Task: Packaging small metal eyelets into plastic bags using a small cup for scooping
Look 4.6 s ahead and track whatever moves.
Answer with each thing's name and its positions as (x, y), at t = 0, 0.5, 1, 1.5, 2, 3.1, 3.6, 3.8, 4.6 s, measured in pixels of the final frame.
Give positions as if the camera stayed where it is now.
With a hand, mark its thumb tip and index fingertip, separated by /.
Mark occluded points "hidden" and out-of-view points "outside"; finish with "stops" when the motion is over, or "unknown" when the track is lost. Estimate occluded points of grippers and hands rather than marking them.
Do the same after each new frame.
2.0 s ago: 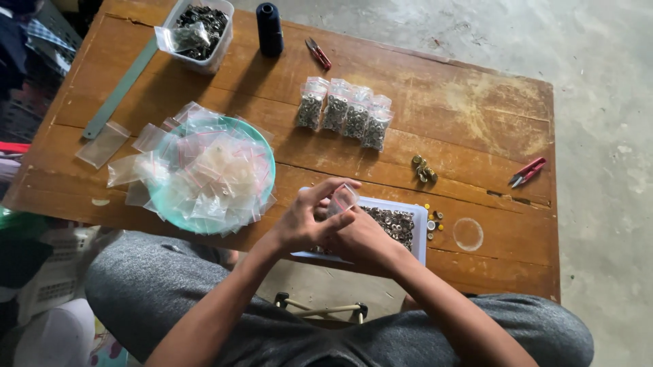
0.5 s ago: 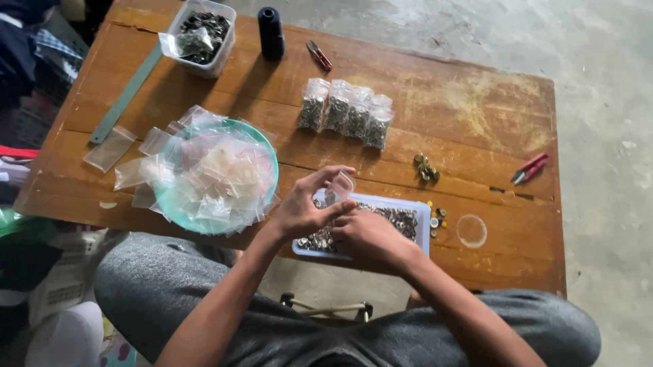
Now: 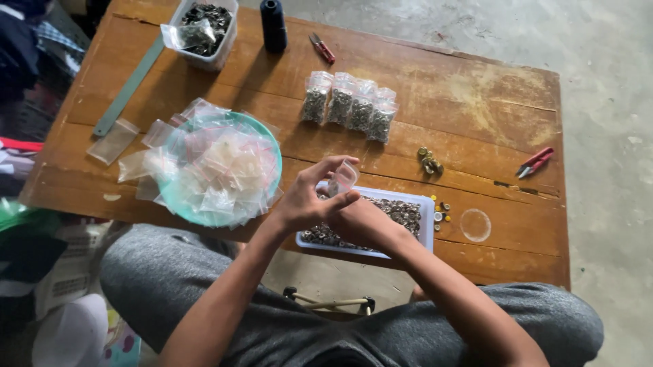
small clear plastic zip bag: (343, 178) (345, 185) (352, 196) (350, 186) (353, 192) (350, 186) (353, 194) (358, 204) (369, 215)
left hand: (358, 196)/(356, 158) (360, 204)/(360, 166) (368, 214)/(367, 181) (367, 200)/(366, 171) (371, 204)/(370, 175) (368, 198)/(366, 170) (371, 206)/(370, 177) (376, 215)/(374, 181) (379, 231)/(380, 203)
right hand: (322, 213)/(324, 212) (323, 244)/(324, 230) (371, 242)/(373, 243) (320, 243)/(319, 233) (324, 245)/(330, 242) (341, 246)/(345, 246) (376, 225)/(368, 227) (386, 218)/(381, 213) (397, 209)/(387, 201)

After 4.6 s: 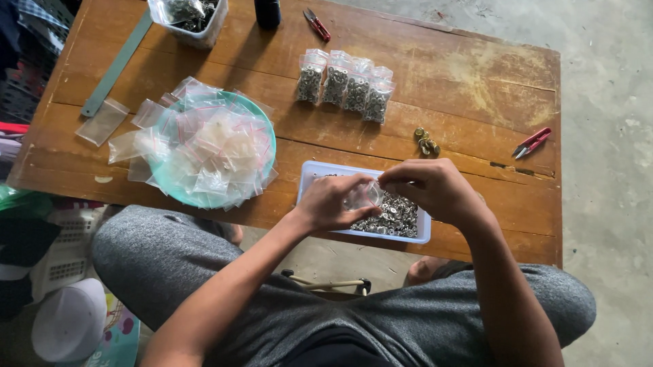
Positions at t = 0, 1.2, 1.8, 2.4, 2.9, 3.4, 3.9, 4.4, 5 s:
small clear plastic zip bag: (362, 195) (361, 197) (361, 197) (345, 180) (326, 156) (334, 160) (353, 187) (356, 190) (347, 180)
left hand: (373, 211)/(373, 182) (370, 213)/(372, 184) (375, 213)/(374, 185) (366, 193)/(362, 167) (348, 158)/(335, 142) (354, 168)/(341, 148) (364, 199)/(357, 172) (367, 205)/(363, 177) (359, 191)/(354, 166)
right hand: (391, 188)/(380, 180) (393, 185)/(380, 181) (387, 187)/(376, 178) (396, 190)/(396, 185) (341, 211)/(327, 207) (346, 202)/(340, 201) (381, 183)/(376, 175) (381, 183)/(375, 176) (398, 180)/(388, 171)

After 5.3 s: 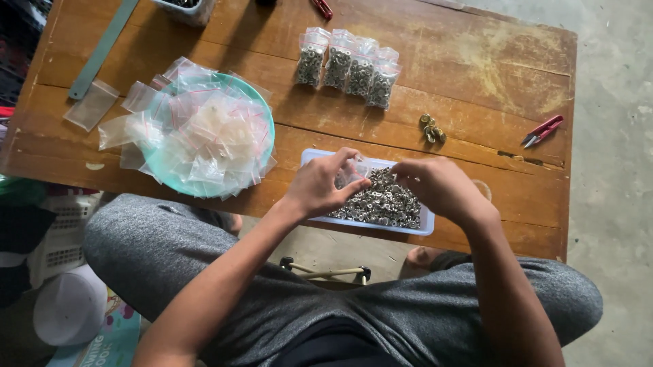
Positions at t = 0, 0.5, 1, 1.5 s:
small clear plastic zip bag: (352, 172) (341, 154) (341, 151) (335, 152)
left hand: (365, 185)/(361, 159) (359, 165)/(350, 137) (358, 163)/(350, 138) (354, 164)/(343, 136)
right hand: (406, 182)/(394, 178) (340, 201)/(341, 199) (324, 206)/(329, 207) (364, 192)/(360, 189)

